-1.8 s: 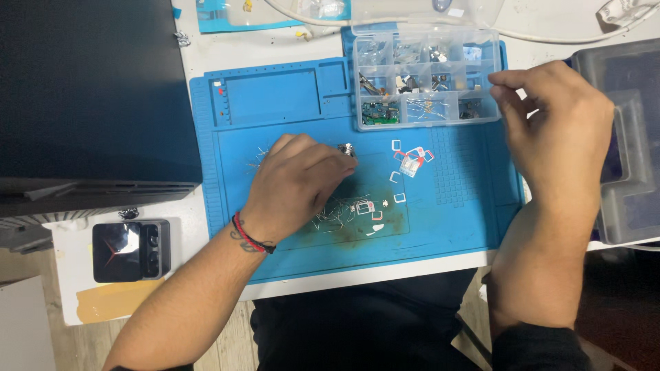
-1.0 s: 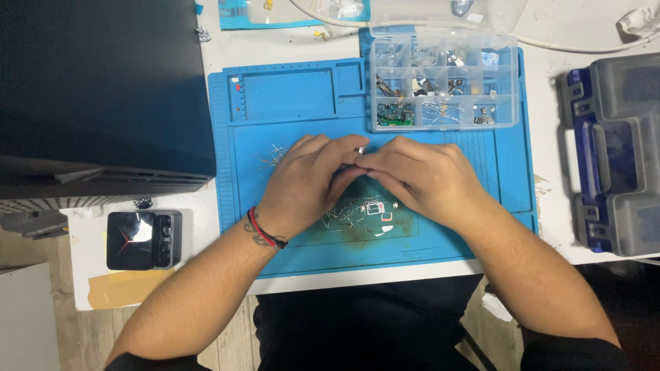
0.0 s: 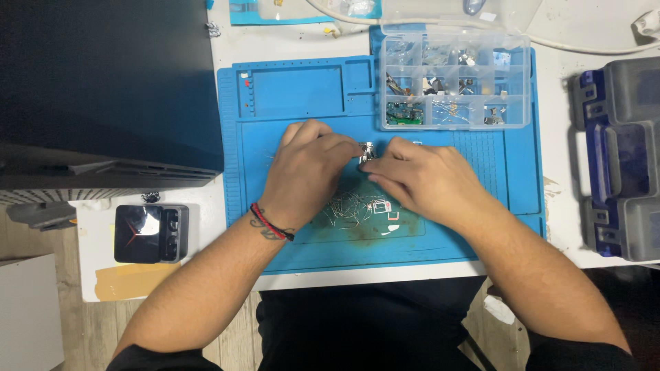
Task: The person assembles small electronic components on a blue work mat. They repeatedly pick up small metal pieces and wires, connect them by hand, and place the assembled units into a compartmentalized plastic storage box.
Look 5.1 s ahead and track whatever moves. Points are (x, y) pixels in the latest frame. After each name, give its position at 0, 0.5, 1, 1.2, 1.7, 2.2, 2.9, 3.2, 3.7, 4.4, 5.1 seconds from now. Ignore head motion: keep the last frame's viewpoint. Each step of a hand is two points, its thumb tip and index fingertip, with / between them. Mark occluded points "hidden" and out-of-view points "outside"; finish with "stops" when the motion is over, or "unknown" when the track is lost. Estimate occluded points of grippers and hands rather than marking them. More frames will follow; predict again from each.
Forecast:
small silver metal connector: hidden hidden hidden hidden hidden hidden hidden (354, 156) (370, 153) (371, 154) hidden
cluster of small silver metal components: (367, 153) (361, 150) (364, 151) (363, 151) (364, 150) (355, 151) (353, 150) (362, 147) stops
left hand: (350, 157)/(356, 156) (346, 174)/(350, 168) (341, 161)/(349, 149) (340, 160)/(351, 144) (343, 161)/(353, 144) (327, 155)/(340, 141) (338, 163)/(337, 161) (352, 167)/(352, 155) (361, 163)/(364, 158) (361, 160)/(367, 154) (365, 158)/(363, 150)
right hand: (373, 171)/(370, 172) (376, 169)/(374, 159) (368, 178)/(363, 166) (368, 178)/(363, 174) (369, 175)/(363, 163) (369, 175)/(363, 161) (367, 167)/(364, 157) (365, 156)/(364, 156) (375, 154)/(372, 148) (378, 155)/(377, 153) (509, 72)/(502, 63)

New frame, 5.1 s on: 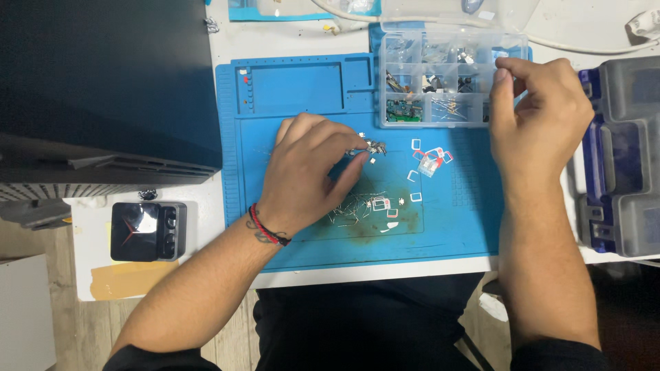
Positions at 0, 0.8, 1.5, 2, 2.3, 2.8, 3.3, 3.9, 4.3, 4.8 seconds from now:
left hand: (365, 155)/(364, 147) (343, 157)/(347, 142) (348, 160)/(353, 154) (354, 165)/(361, 148) (354, 167)/(357, 149) (354, 168)/(360, 150) (355, 167)/(357, 159) (357, 171)/(359, 159) (358, 174)/(358, 158) (353, 167)/(353, 162)
right hand: (508, 71)/(500, 62) (412, 142)/(411, 138) (376, 164)/(375, 146) (379, 162)/(375, 148) (379, 162)/(375, 153) (382, 154)/(378, 154) (379, 157)/(374, 157) (378, 157)/(375, 159) (374, 165)/(375, 161) (372, 174)/(372, 161)

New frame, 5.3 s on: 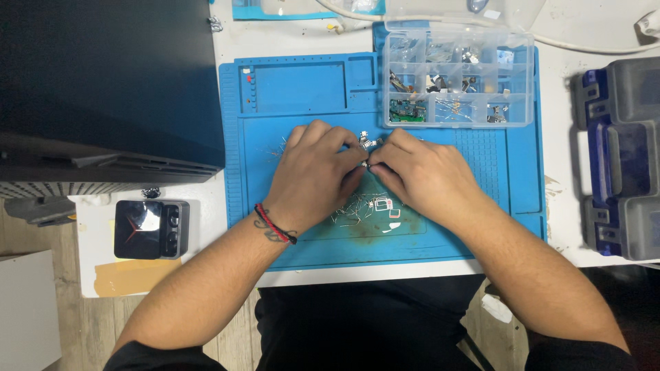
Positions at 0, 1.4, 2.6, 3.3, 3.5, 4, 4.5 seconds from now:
small silver metal connector: (366, 164) (371, 159) (411, 137) (511, 103) hidden hidden hidden
left hand: (358, 170)/(359, 163) (366, 163)/(364, 160) (371, 165)/(369, 160) (376, 163)/(366, 162) (375, 162)/(366, 163) (360, 172)/(368, 149) (356, 166)/(361, 148)
right hand: (378, 169)/(378, 165) (377, 162)/(375, 155) (413, 136)/(414, 135) (528, 98)/(527, 105) (534, 92)/(530, 101) (499, 102)/(494, 112) (397, 154)/(394, 152)

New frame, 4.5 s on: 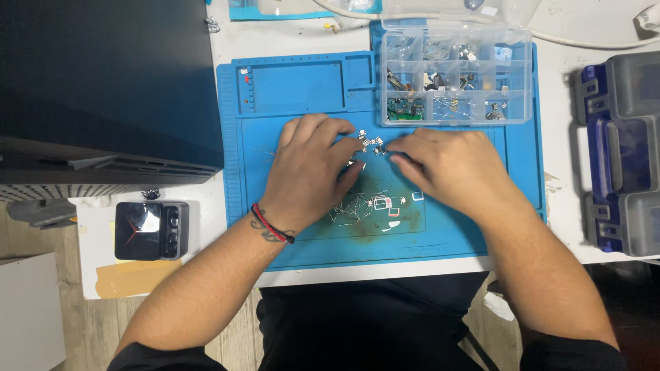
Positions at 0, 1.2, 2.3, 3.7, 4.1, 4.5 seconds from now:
small silver metal connector: (386, 150) (379, 159) (379, 160) (379, 156) (496, 76) hidden
left hand: (354, 166)/(359, 147) (369, 167)/(376, 161) (374, 163)/(374, 157) (372, 161)/(372, 154) stops
right hand: (395, 153)/(392, 151) (385, 168)/(384, 165) (388, 160)/(386, 156) (389, 157)/(387, 156) (504, 76)/(506, 81) (519, 65)/(515, 61)

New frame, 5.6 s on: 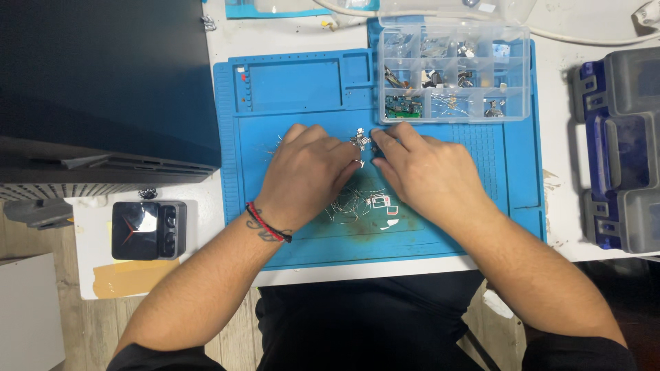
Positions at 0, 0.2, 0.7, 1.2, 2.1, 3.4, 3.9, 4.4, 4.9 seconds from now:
cluster of small silver metal components: (361, 141) (361, 142) (355, 154) (361, 153) (366, 154) stops
left hand: (354, 166)/(350, 164) (355, 167)/(355, 163) (322, 143)/(336, 131) (338, 160)/(347, 151) (357, 171)/(361, 162) (354, 165)/(348, 166) (354, 159)/(356, 162) (357, 160)/(359, 161) (334, 148)/(344, 145)
right hand: (385, 162)/(379, 139) (380, 164)/(375, 144) (363, 177)/(352, 139) (369, 172)/(364, 137) (384, 162)/(386, 162) (378, 172)/(387, 172) (497, 79)/(511, 70) (510, 69)/(523, 54) (496, 75)/(503, 70)

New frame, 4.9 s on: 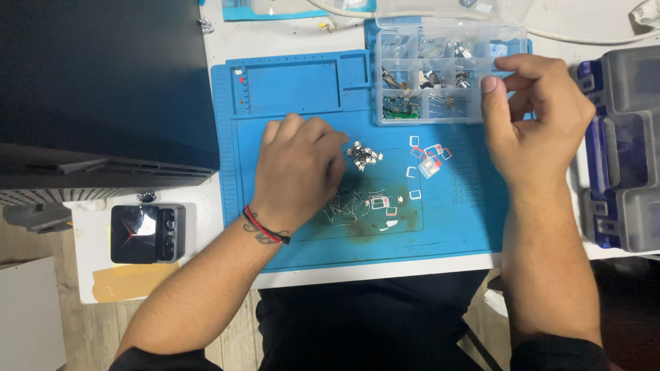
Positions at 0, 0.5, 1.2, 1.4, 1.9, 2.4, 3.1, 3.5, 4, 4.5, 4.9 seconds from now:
left hand: (333, 149)/(343, 146) (354, 164)/(357, 151) (345, 163)/(351, 165) (347, 168)/(359, 163) (344, 160)/(353, 141) (347, 169)/(360, 159) (348, 162)/(357, 142) (349, 161)/(355, 141) (342, 159)/(351, 137) (343, 159)/(354, 136) (344, 159)/(349, 139)
right hand: (495, 76)/(501, 70) (409, 141)/(411, 139) (379, 170)/(365, 123) (383, 165)/(370, 119) (381, 172)/(364, 122) (386, 161)/(368, 121) (388, 160)/(368, 118) (393, 158)/(365, 120) (392, 157)/(365, 123) (406, 163)/(355, 118) (387, 161)/(354, 125)

